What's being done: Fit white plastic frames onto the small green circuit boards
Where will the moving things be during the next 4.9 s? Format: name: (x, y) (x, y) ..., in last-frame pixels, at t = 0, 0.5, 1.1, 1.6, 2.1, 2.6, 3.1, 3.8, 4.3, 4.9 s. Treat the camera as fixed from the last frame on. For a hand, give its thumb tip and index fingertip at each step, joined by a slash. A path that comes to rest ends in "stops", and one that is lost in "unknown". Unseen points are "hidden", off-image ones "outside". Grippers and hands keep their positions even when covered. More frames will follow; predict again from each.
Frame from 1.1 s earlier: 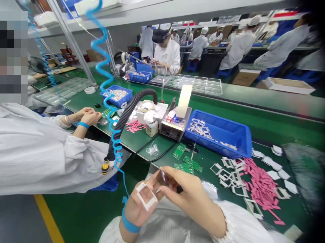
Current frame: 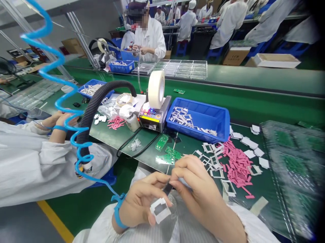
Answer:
white plastic frame: (160, 211) (148, 172) (152, 189) (148, 203) (161, 213) (163, 210) (167, 205) (167, 204) (147, 174) (150, 181)
small dark LCD glass: (168, 188) (155, 165) (166, 183) (164, 189) (166, 187) (167, 185) (170, 182) (169, 179) (159, 166) (161, 172)
left hand: (154, 221)/(173, 206) (141, 167)/(153, 167) (146, 183)/(163, 188) (138, 194)/(158, 202) outside/(174, 208) (163, 242)/(175, 206) (164, 222)/(177, 202) (167, 222)/(178, 199) (140, 162)/(155, 170) (141, 171)/(161, 180)
right hand: (174, 175)/(173, 184) (185, 170)/(185, 176) (161, 191)/(159, 175) (172, 207)/(163, 179) (172, 175)/(173, 181) (173, 173)/(173, 180) (176, 171)/(176, 177) (177, 170)/(176, 177) (184, 170)/(186, 179) (164, 180)/(159, 163)

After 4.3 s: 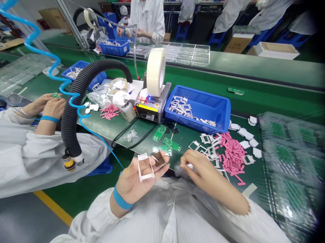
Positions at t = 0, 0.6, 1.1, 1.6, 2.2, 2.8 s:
white plastic frame: (146, 168) (149, 176) (158, 170) (166, 173) (168, 165) (174, 167)
small dark LCD glass: (158, 159) (161, 166) (160, 170) (167, 174) (168, 165) (174, 166)
white square backing plate: hidden hidden hidden hidden (256, 130) (261, 117)
left hand: (137, 155)/(154, 164) (139, 165)/(161, 174) (149, 167)/(169, 164) (157, 171)/(178, 168) (160, 160)/(169, 155) (164, 160)/(181, 157)
right hand: (182, 161)/(184, 169) (163, 172)/(158, 156) (165, 175)/(167, 162) (169, 178)/(165, 163) (251, 130)/(251, 129) (253, 121)/(256, 111)

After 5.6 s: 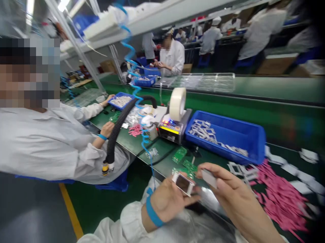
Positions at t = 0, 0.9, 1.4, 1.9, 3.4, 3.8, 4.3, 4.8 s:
white plastic frame: (183, 184) (180, 181) (184, 180) (168, 173) (177, 180) (171, 187) (115, 174) (123, 173)
small dark LCD glass: (183, 184) hidden hidden hidden hidden hidden (115, 174) (122, 172)
white square backing plate: (209, 178) (180, 179) (183, 178) (167, 172) (177, 179) hidden hidden hidden
pink connector strip: hidden hidden hidden (189, 180) hidden (172, 187) hidden hidden
piece of clear tape: hidden hidden hidden hidden hidden hidden (175, 140) (169, 145)
left hand: (178, 184)/(188, 179) (174, 173)/(183, 176) (175, 171)/(186, 175) (159, 168)/(173, 170) unknown
right hand: (212, 178)/(199, 170) (225, 172)/(220, 168) unknown

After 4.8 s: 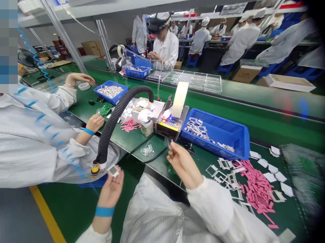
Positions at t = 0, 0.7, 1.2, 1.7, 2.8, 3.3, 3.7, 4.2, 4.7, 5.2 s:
white plastic frame: (114, 171) (174, 175) (168, 174) (169, 187) (176, 200) hidden hidden hidden hidden hidden
small dark LCD glass: (113, 171) (174, 175) (169, 174) hidden hidden hidden hidden hidden hidden hidden
small green circuit board: (187, 164) (187, 164) (187, 164) (187, 164) (175, 195) (180, 179) (185, 168) (235, 130) (264, 129) (254, 125)
piece of clear tape: (169, 142) (177, 174) hidden hidden hidden hidden hidden hidden hidden hidden
left hand: (112, 173)/(113, 165) (171, 175)/(172, 166) (167, 174)/(168, 168) (164, 182)/(169, 176) (171, 182)/(182, 197) unknown
right hand: (170, 141)/(172, 147) (179, 172)/(179, 178) (172, 176)/(168, 164) (180, 189)/(175, 185) (195, 187)/(179, 185) unknown

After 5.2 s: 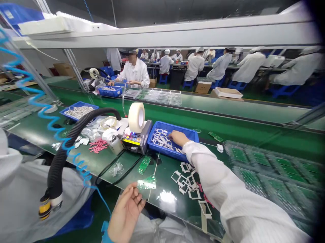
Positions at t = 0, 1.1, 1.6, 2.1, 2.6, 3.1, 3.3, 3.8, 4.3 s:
white plastic frame: (168, 136) (84, 200) (45, 221) (83, 209) (116, 229) (128, 227) (128, 230) (130, 230) (128, 192)
small dark LCD glass: hidden hidden (50, 220) (88, 210) (127, 206) (139, 204) (140, 205) (141, 203) (137, 181)
left hand: (134, 187)/(134, 184) (85, 201)/(86, 192) (53, 217)/(49, 215) (80, 208)/(87, 199) (109, 232)/(125, 218) (120, 233)/(137, 218) (120, 238)/(137, 219) (125, 237)/(140, 219) (125, 192)/(134, 185)
right hand: (167, 138)/(168, 135) (160, 165)/(160, 166) (36, 230)/(54, 225) (74, 211)/(75, 201) (126, 212)/(118, 198) (149, 190)/(147, 197) (149, 193)/(148, 199) (148, 190)/(148, 199) (158, 194)/(159, 203)

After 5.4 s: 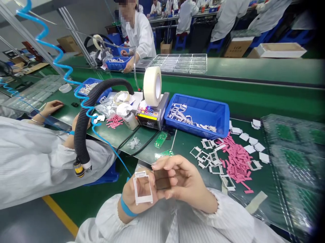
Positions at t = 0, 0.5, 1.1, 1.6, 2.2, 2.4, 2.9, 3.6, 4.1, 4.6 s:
white plastic frame: (143, 188) (159, 204) (159, 181) (150, 165) (162, 167) (162, 172) (166, 170) (161, 162) (178, 166) (174, 165)
small dark LCD glass: (162, 179) (168, 179) (166, 166) (164, 162) (162, 167) (162, 173) (166, 171) (161, 162) (178, 166) (174, 165)
white square backing plate: hidden hidden hidden hidden hidden hidden hidden hidden (256, 148) (248, 145)
left hand: (137, 180)/(152, 183) (154, 214)/(169, 196) (154, 180)/(166, 174) (145, 160)/(158, 160) (157, 167)/(170, 161) (157, 171)/(170, 167) (162, 171)/(170, 166) (159, 162)/(164, 155) (173, 162)/(181, 158) (171, 162)/(180, 158)
right hand: (166, 199)/(166, 171) (176, 167)/(175, 171) (178, 166)/(177, 176) (173, 169)/(169, 154) (171, 168)/(167, 161) (171, 174)/(166, 165) (175, 172)/(170, 165) (159, 194)/(161, 154) (256, 149)/(257, 148) (249, 148)/(248, 142)

